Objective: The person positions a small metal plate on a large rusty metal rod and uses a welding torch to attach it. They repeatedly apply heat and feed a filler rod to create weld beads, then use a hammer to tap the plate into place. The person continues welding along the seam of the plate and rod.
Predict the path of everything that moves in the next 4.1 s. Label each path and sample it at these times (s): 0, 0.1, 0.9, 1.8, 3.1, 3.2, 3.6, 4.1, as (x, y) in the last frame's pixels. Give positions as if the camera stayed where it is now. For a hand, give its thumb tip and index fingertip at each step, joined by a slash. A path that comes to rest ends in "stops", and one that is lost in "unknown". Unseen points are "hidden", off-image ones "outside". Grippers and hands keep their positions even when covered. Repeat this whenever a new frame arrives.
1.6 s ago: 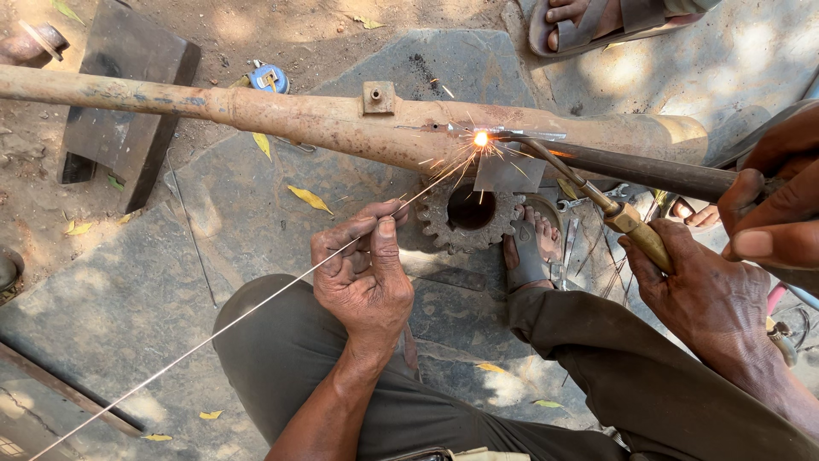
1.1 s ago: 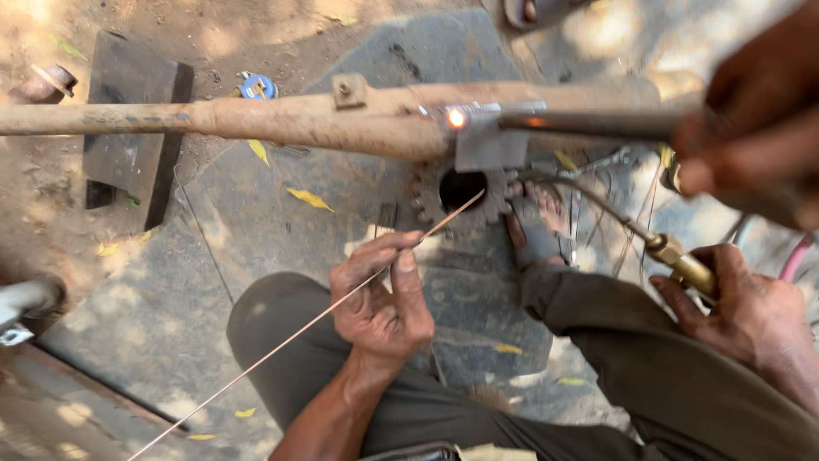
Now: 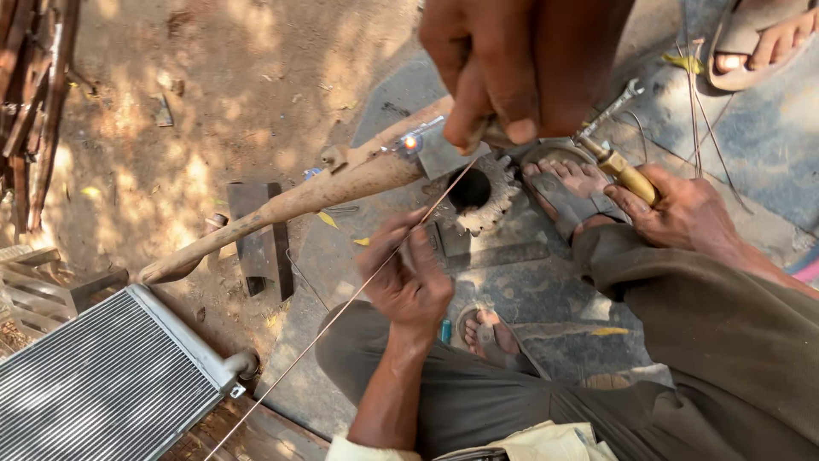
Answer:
brass-handled gas welding torch: (612, 163) (610, 166) (610, 186) (585, 166) (602, 173) stops
thin copper filler rod: (343, 309) (370, 305) (617, 179) hidden (347, 286) (345, 288) (345, 291) (352, 289)
left hand: (420, 233)/(400, 233) (435, 225)/(419, 224) (595, 198)/(599, 148) (492, 263)/(504, 255) (425, 199)/(404, 202) stops
right hand: (611, 197)/(622, 181) (609, 199)/(620, 187) (601, 202)/(610, 187) (592, 200)/(607, 188) (607, 211)/(637, 205) (606, 209)/(637, 203) (605, 205)/(623, 177) (610, 197)/(622, 178)

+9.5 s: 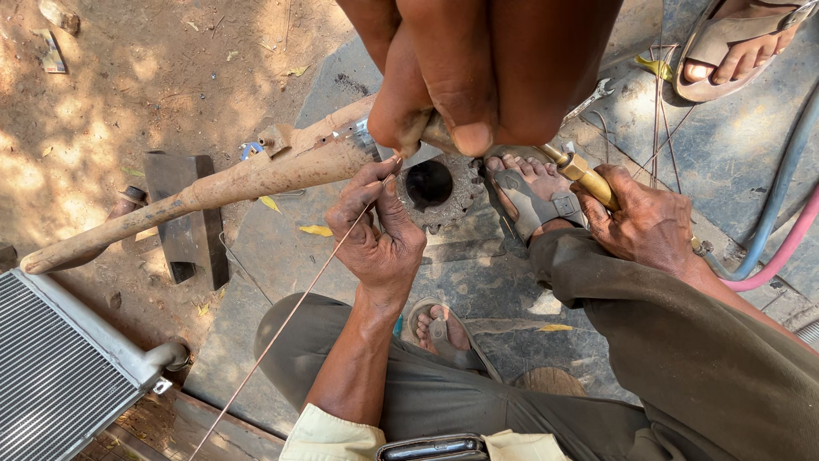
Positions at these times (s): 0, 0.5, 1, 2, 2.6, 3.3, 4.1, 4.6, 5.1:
thin copper filler rod: (305, 295) (303, 294) (302, 292) (308, 286) (313, 281) (313, 280) stops
left hand: (396, 186)/(376, 191) (397, 184)/(377, 188) (396, 183)/(376, 185) (399, 178)/(378, 179) (400, 177)/(379, 178) stops

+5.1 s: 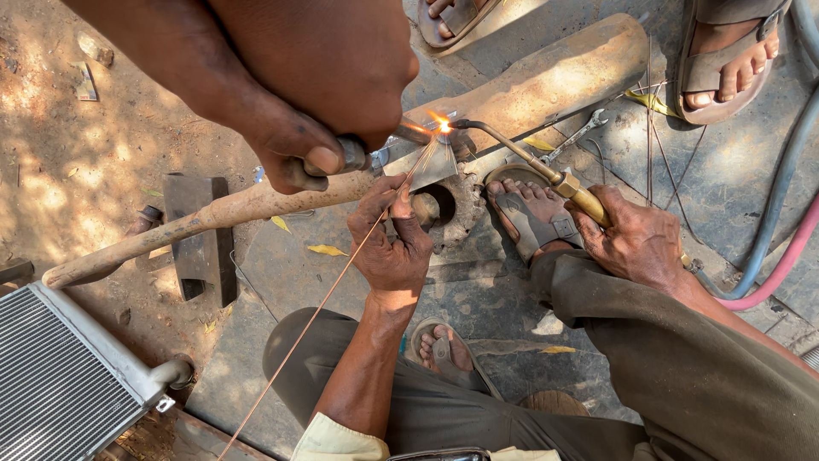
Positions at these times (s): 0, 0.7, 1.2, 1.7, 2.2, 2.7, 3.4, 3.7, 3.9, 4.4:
brass-handled gas welding torch: (568, 186) (569, 186) (649, 167) (577, 110) (648, 167) (644, 186) (606, 151) (708, 168) (695, 203) (601, 203)
thin copper filler rod: (329, 293) (325, 296) (231, 342) (181, 343) (178, 274) (287, 200) (297, 232) (306, 227) (304, 238) (298, 267)
large rusty exhaust pipe: (333, 188) (333, 188) (333, 188) (333, 188) (331, 177) (353, 193) (381, 206) (390, 209) (385, 201) (356, 221)
left hand: (408, 201)/(389, 196) (407, 201)/(390, 196) (302, 261)/(272, 271) (268, 247)/(241, 254) (274, 230)/(243, 179) (286, 235)/(264, 203) (304, 264)/(289, 237) (310, 261)/(295, 239) (312, 263)/(293, 235) (231, 328)/(231, 308)
right hand: (572, 215)/(585, 200) (576, 214)/(587, 198) (632, 209)/(647, 187) (561, 156)/(530, 149) (598, 120)/(555, 129) (691, 140)/(602, 169) (547, 198)/(531, 158) (692, 202)/(717, 187) (674, 224)/(692, 205) (612, 229)/(615, 210)

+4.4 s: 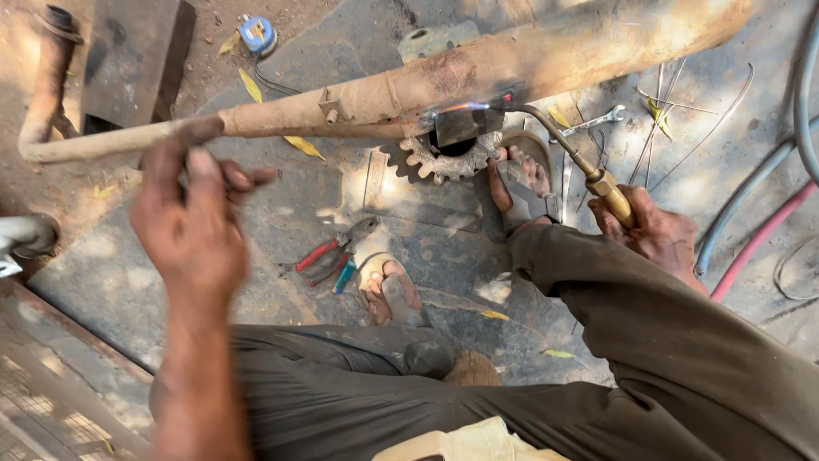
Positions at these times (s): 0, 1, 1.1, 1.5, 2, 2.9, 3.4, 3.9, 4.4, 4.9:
thin copper filler rod: (276, 141) (251, 218) (252, 217) (253, 204) (258, 203) (265, 208) stops
left hand: (206, 160)/(212, 135) (351, 162)/(338, 158) (353, 160)/(339, 156) (349, 161)/(337, 156) (350, 161)/(337, 156) (370, 163)/(358, 157) stops
right hand: (602, 210)/(609, 194) (611, 200)/(597, 195) (610, 200)/(598, 195) (598, 211)/(601, 194) (594, 215)/(597, 197) (585, 216)/(597, 198) (595, 217)/(597, 194) (587, 213)/(601, 196) stops

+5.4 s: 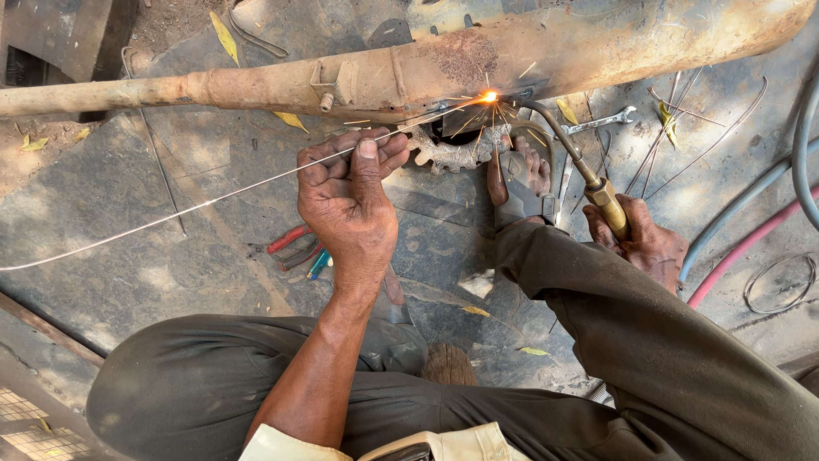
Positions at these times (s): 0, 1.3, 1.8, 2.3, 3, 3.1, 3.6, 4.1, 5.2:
brass-handled gas welding torch: (600, 193) (597, 192) (596, 189) (596, 189) (594, 189) (595, 188) (593, 188) (592, 188) (669, 201)
thin copper filler rod: (243, 188) (245, 187) (248, 183) (249, 183) (247, 184) (247, 184) (244, 186) (243, 186) (175, 185)
left hand: (369, 146)/(356, 136) (367, 143)/(358, 139) (369, 141)/(360, 135) (371, 142)/(362, 136) (370, 141)/(361, 137) (370, 142)/(361, 136) (370, 142)/(361, 136) (370, 142)/(361, 136) (308, 154)/(300, 144)
right hand: (589, 218)/(606, 202) (590, 222)/(595, 202) (595, 224)/(595, 202) (608, 209)/(602, 199) (602, 209)/(599, 200) (613, 205)/(600, 200) (585, 221)/(593, 204) (584, 222)/(593, 201) (629, 223)/(665, 197)

